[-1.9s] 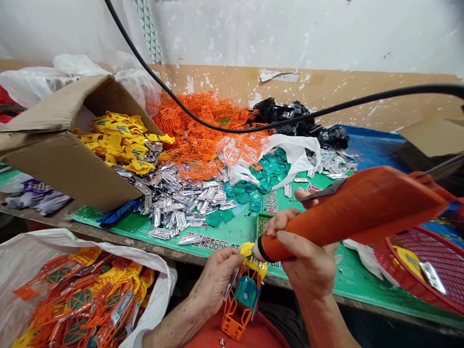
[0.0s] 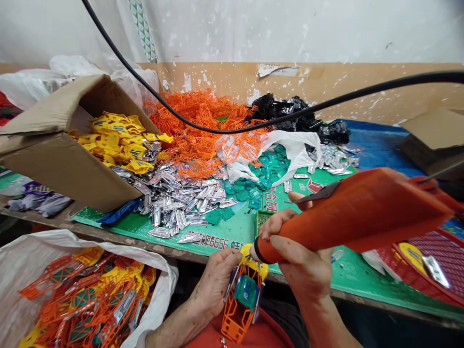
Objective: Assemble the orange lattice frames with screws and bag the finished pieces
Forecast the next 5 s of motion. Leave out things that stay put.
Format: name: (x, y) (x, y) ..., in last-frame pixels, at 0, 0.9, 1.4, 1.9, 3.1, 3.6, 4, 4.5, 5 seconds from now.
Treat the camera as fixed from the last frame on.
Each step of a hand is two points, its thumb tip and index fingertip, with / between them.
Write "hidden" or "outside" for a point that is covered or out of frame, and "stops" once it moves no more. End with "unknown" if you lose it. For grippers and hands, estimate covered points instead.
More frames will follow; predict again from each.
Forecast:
orange electric screwdriver: (352, 217) (337, 226) hidden hidden (388, 99) stops
assembled orange and yellow toy car body: (244, 293) (242, 292) (210, 266) (191, 297) hidden hidden hidden hidden hidden
orange lattice frame: hidden hidden hidden hidden hidden hidden (229, 212) (215, 265) (215, 247)
left hand: (248, 255)/(247, 262) (247, 255)/(246, 264) (211, 228)/(214, 243) unknown
right hand: (272, 232)/(294, 193) (266, 238)/(279, 211) unknown

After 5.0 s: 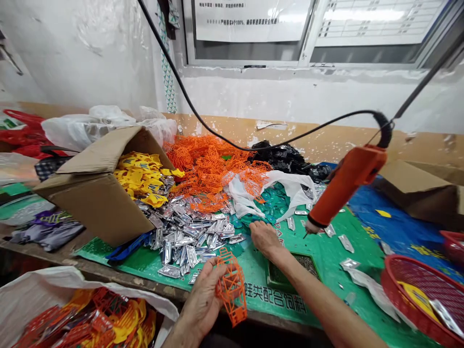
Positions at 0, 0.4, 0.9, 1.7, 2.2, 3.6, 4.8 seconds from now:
orange lattice frame: (231, 287) (234, 280) (235, 277) (231, 272) (231, 273) (242, 265) (243, 270)
teal plastic canopy piece: hidden (243, 264) (246, 274) (242, 281) (244, 283) (253, 270) (251, 275)
left hand: (230, 265)/(226, 260) (228, 262)/(226, 259) (236, 261)/(235, 262) (234, 259)/(235, 262) unknown
right hand: (245, 232)/(247, 226) (249, 256)/(242, 258) (240, 283)/(233, 273) (250, 283)/(237, 266) (253, 292)/(240, 274) (243, 276)/(248, 258) (248, 286)/(245, 262)

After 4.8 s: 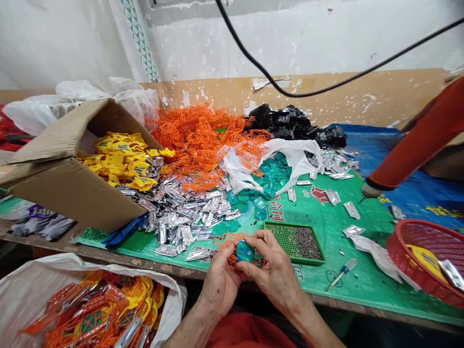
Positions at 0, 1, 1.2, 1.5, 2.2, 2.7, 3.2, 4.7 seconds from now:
orange electric screwdriver: (420, 138) (420, 138) (387, 143) (367, 135) (331, 179) (329, 183) (327, 185) (322, 210)
orange lattice frame: (236, 247) (241, 258) (246, 259) (249, 259) (252, 263) stops
teal plastic canopy piece: (245, 251) (243, 255) (249, 257) stops
left hand: (238, 243)/(241, 239) (249, 254)/(243, 243) (255, 257)/(251, 247) (257, 257)/(252, 246) (262, 259)/(260, 254) (262, 257)/(260, 254) (263, 256)/(258, 252) (260, 260)/(259, 258)
right hand: (243, 261)/(238, 239) (377, 193)/(454, 169) (372, 151)/(411, 120) (348, 140)/(370, 118) (295, 189)/(303, 177) (295, 193)/(301, 193) (294, 194)/(301, 190) (283, 229)/(299, 197)

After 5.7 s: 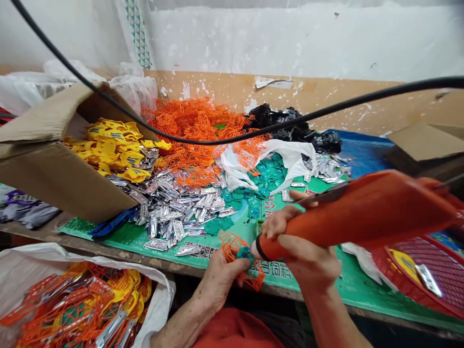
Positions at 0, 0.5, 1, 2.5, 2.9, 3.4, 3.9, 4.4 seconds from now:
orange electric screwdriver: (352, 217) (344, 198) (337, 196) (378, 214) (367, 214) (368, 217) (359, 229) (381, 212)
left hand: (252, 260)/(247, 263) (251, 256)/(248, 251) (251, 256)/(248, 248) (249, 255)/(247, 245) (248, 255)/(247, 246) (250, 255)/(249, 246) (250, 259)/(249, 253) (251, 257)/(248, 252)
right hand: (281, 233)/(293, 198) (300, 202)/(309, 203) (298, 199)/(303, 203) (311, 227)/(329, 192) (296, 229)/(314, 196) (293, 231)/(312, 198) (286, 238)/(301, 209) (314, 218)/(331, 200)

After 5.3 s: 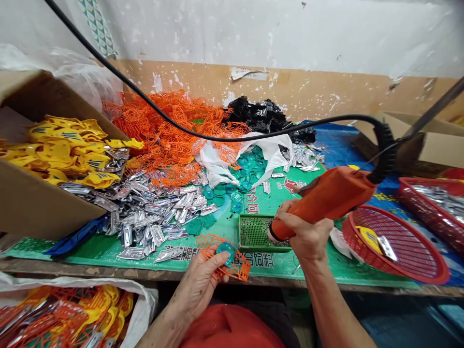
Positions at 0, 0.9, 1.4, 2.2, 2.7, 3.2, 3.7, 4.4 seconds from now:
orange electric screwdriver: (321, 202) (319, 201) (342, 204) (327, 211) (323, 214) (323, 211) (292, 149) (353, 126)
orange lattice frame: (224, 257) (223, 256) (223, 256) (222, 256) (220, 256) (226, 258) (212, 255) (204, 256)
teal plastic canopy piece: (225, 253) (226, 252) (225, 251) (225, 251) (225, 251) (228, 251) (218, 248) (213, 251)
left hand: (232, 251)/(229, 246) (231, 248)/(225, 244) (228, 247)/(226, 244) (228, 247)/(228, 242) (228, 247)/(227, 246) (229, 247)/(230, 245) (219, 249)/(215, 233) (210, 247)/(212, 233)
right hand: (280, 211)/(289, 208) (279, 210)/(290, 204) (289, 225)/(302, 189) (260, 235)/(275, 196) (255, 239)/(269, 203) (261, 234)/(269, 210) (276, 185)/(280, 172) (313, 215)/(305, 215)

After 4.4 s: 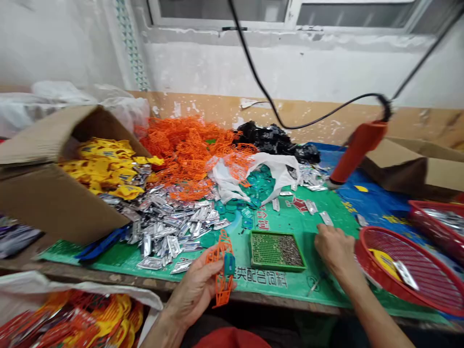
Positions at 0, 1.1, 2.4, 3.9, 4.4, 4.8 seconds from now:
orange lattice frame: (220, 268) (237, 261) (262, 290) (254, 280) (259, 281) (255, 276)
teal plastic canopy piece: (229, 264) hidden (252, 284) (244, 276) (252, 274) (250, 273)
small silver plastic panel: hidden (239, 277) (257, 319) (256, 295) hidden hidden
left hand: (227, 259)/(228, 246) (245, 290)/(249, 273) (263, 325)/(266, 313) (252, 301)/(260, 296) (247, 301)/(255, 297) (243, 295)/(249, 300)
right hand: (323, 235)/(316, 234) (254, 282)/(246, 264) (273, 322)/(269, 309) (265, 302)/(256, 290) (271, 300)/(260, 298) (271, 297)/(262, 291)

